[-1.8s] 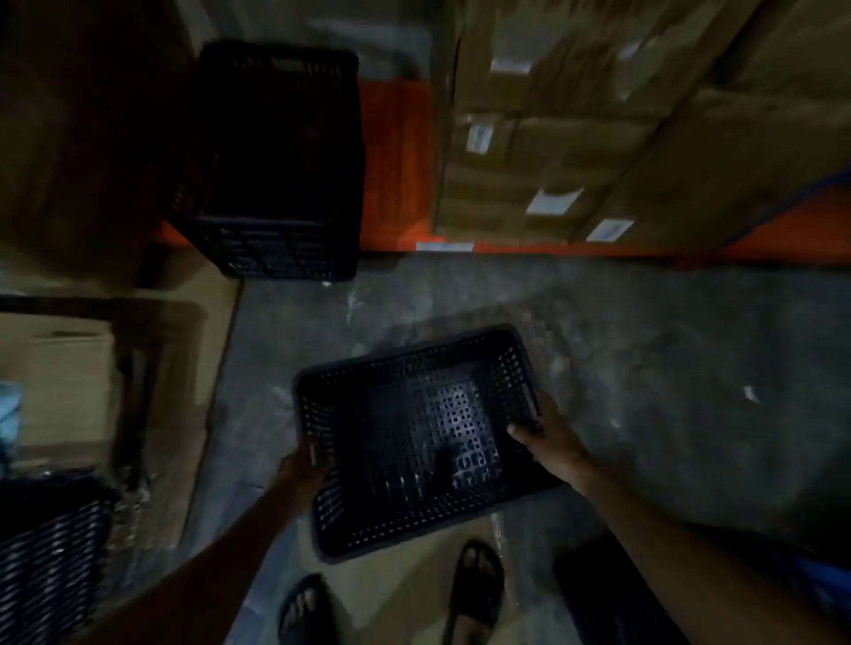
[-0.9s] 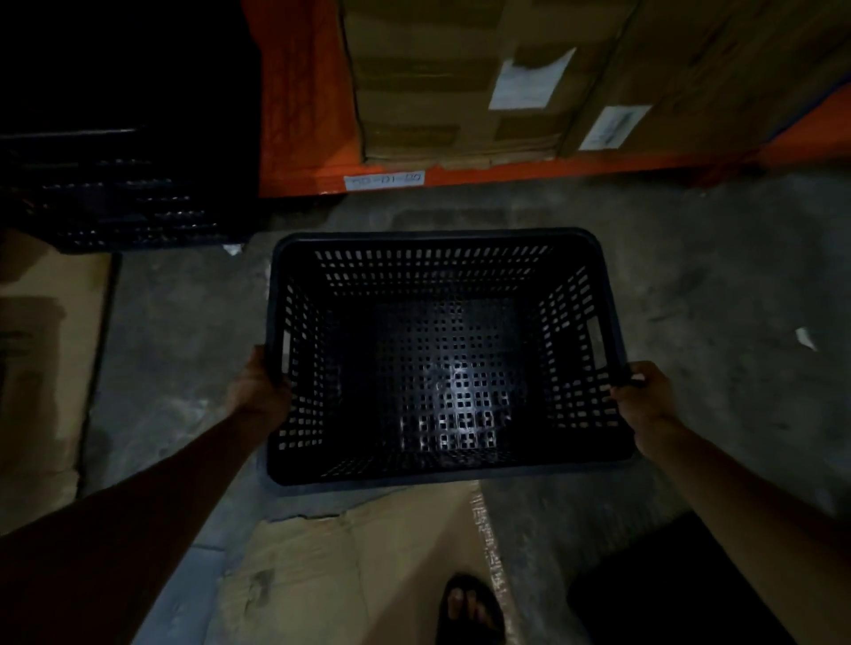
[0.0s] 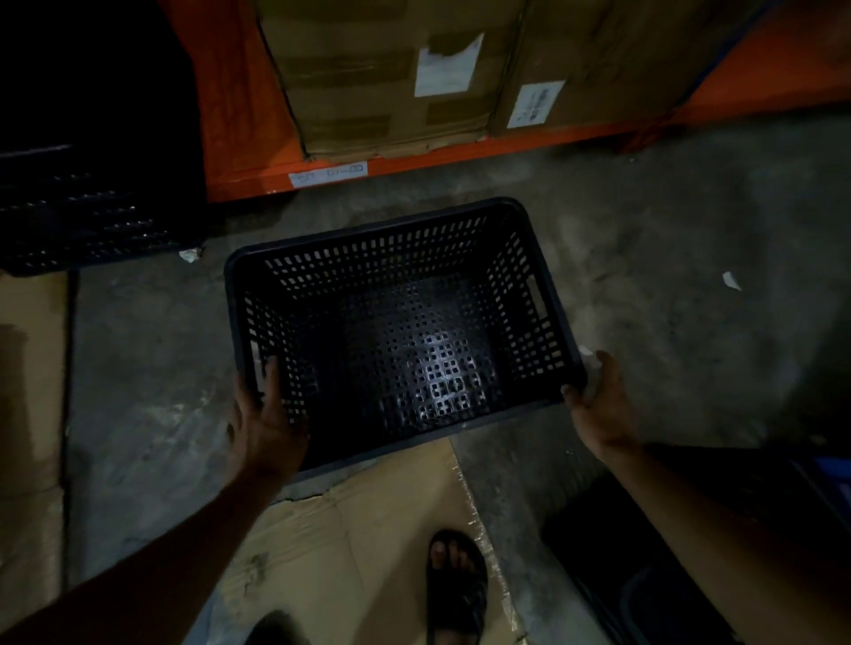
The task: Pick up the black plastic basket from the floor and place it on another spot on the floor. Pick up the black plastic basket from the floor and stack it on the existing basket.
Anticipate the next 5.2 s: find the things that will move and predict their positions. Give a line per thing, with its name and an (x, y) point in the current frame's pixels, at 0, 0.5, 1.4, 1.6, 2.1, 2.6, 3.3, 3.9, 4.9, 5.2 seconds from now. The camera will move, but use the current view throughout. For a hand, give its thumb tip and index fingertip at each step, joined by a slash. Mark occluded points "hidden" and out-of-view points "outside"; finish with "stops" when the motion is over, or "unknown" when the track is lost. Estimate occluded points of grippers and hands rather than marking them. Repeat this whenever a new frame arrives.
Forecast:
black plastic basket: (402, 339) (355, 299) (355, 299) (355, 299) (355, 299) hidden hidden hidden hidden hidden
black plastic basket: (665, 559) (665, 559) (721, 626) (731, 618) (768, 464) (472, 337) (405, 293) (418, 293) (433, 289) (432, 297)
left hand: (307, 411)/(270, 358) (533, 536)/(525, 472) (667, 553)/(671, 542) (699, 559)/(700, 530) (733, 533)/(726, 512) (88, 444)/(74, 405) (78, 402)/(69, 381) (115, 411)/(74, 380) (145, 413)/(99, 340) (159, 413)/(107, 363)
right hand: (564, 388)/(599, 357) outside/(790, 613) outside outside outside outside (654, 247)/(664, 250) (668, 246)/(670, 228) (668, 267)/(693, 228) (652, 264)/(692, 211)

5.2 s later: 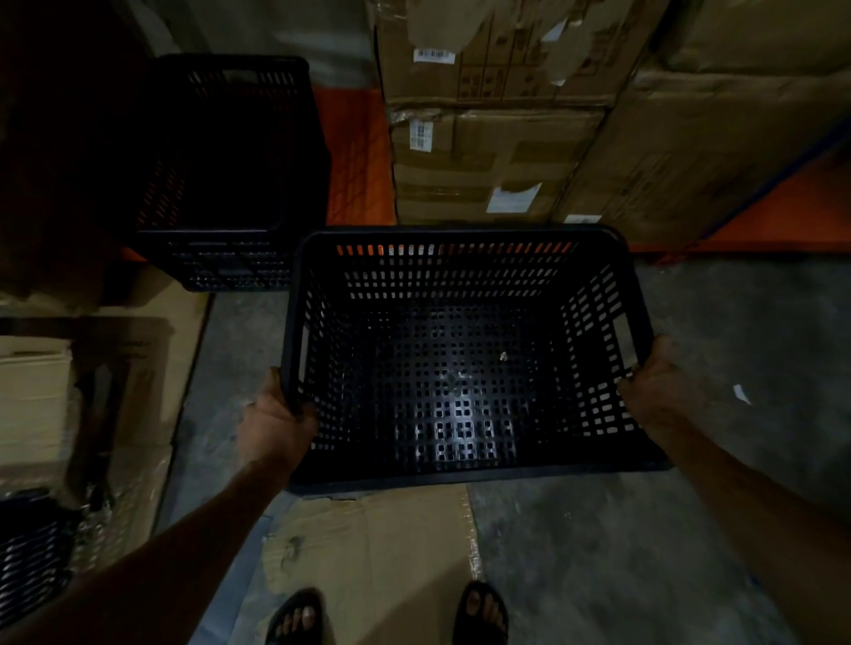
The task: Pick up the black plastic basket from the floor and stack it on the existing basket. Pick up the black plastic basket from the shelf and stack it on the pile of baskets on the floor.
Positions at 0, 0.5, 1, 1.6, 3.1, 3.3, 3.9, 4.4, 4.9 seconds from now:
black plastic basket: (472, 359) (472, 359) (469, 359) (469, 427) stops
black plastic basket: (233, 173) (233, 173) (233, 173) (233, 173) (195, 178) (156, 172) outside hidden (339, 25)
left hand: (311, 407)/(289, 373) (310, 408)/(279, 379) (309, 409)/(292, 339) (283, 376)/(250, 320) (178, 243)/(177, 236) (128, 241)/(128, 237) outside unknown
right hand: (622, 377)/(653, 348) (629, 376)/(650, 344) (626, 384)/(650, 351) (467, 353)/(500, 299) (268, 214)/(275, 199) (232, 207)/(222, 186) outside unknown

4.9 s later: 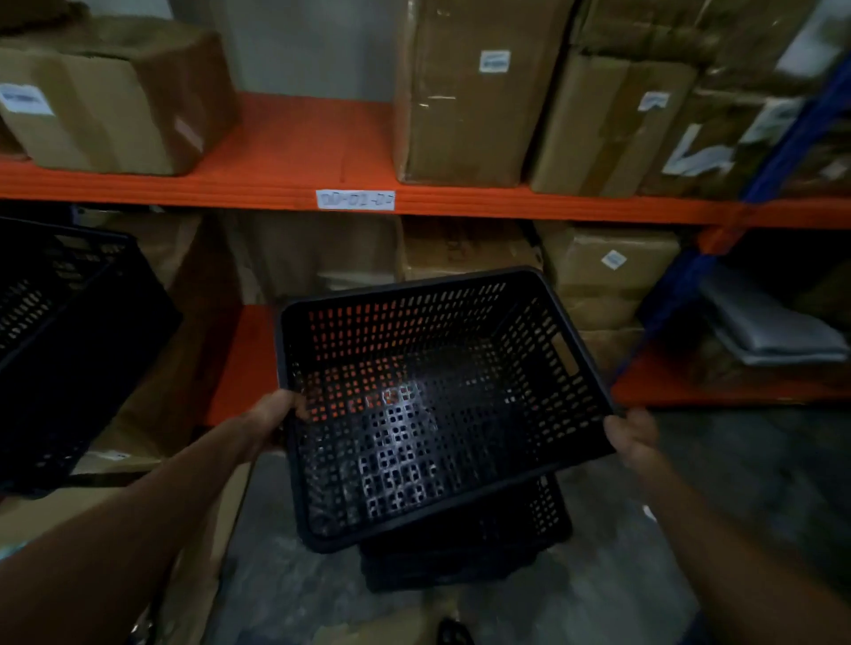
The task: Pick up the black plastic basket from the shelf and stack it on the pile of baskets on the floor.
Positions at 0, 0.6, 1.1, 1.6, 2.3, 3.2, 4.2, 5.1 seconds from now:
black plastic basket: (439, 406) (479, 440) (482, 437) (478, 441) (479, 435) (469, 439) stops
black plastic basket: (60, 339) (60, 339) (60, 339) (60, 339) (60, 339) (60, 339) (60, 339) outside
left hand: (301, 420)/(304, 415) (367, 432)/(371, 423) (383, 423)/(375, 410) (372, 427)/(361, 418) (376, 427)/(353, 386) (373, 437)/(341, 395) outside outside
right hand: (606, 423)/(616, 425) (603, 456)/(611, 468) (602, 456)/(610, 460) (605, 461)/(614, 455) (596, 455)/(611, 413) (532, 442)/(544, 410) (88, 426)/(118, 386) (120, 266)/(142, 240)

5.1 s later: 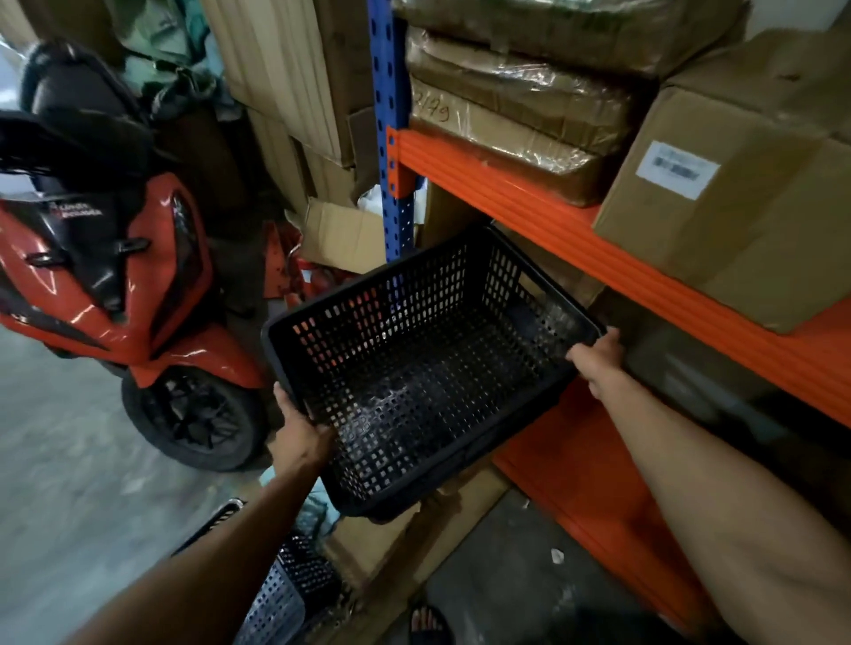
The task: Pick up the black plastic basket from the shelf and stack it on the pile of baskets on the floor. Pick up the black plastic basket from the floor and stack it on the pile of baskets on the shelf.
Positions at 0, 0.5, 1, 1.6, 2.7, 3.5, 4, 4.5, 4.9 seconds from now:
black plastic basket: (425, 372) (418, 522) outside hidden hidden hidden hidden hidden hidden
left hand: (330, 425)/(274, 386) (254, 469)/(251, 430) outside/(439, 599) unknown
right hand: (572, 356)/(604, 330) (648, 550)/(668, 518) unknown

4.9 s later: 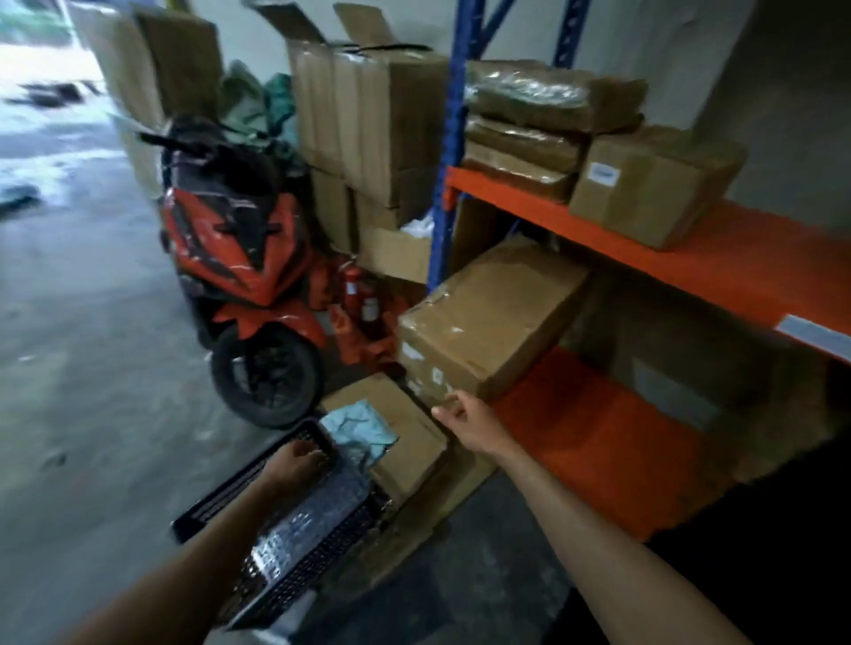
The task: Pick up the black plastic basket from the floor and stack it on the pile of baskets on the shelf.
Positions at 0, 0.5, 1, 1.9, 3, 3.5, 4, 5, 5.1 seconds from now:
black plastic basket: (286, 525) (286, 525) (281, 512) (309, 450) (704, 364) (828, 323) outside outside outside
left hand: (327, 454)/(323, 467) (235, 531)/(236, 539) (224, 591)/(209, 594) (179, 518)/(169, 523) (501, 229)/(468, 229) (628, 58)/(553, 85) outside/(771, 58) outside outside
right hand: (431, 410)/(442, 407) (318, 450)/(330, 450) (327, 483)/(342, 454) (401, 420)/(403, 405) outside outside unknown

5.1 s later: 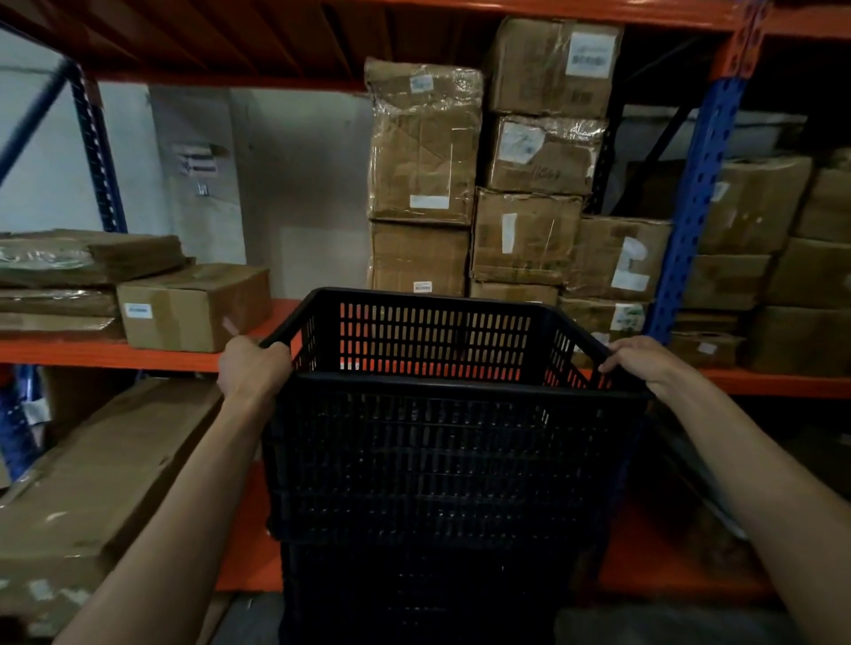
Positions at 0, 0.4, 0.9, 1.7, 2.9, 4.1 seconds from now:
left hand: (274, 348)/(266, 360) (280, 347)/(282, 345) (281, 352)/(287, 354) (277, 343)/(299, 356) (283, 478)/(301, 487) (343, 340)/(299, 325)
right hand: (599, 372)/(594, 357) (594, 362)/(582, 349) (589, 366)/(578, 355) (610, 384)/(580, 393) (586, 463)/(558, 468) (525, 354)/(569, 354)

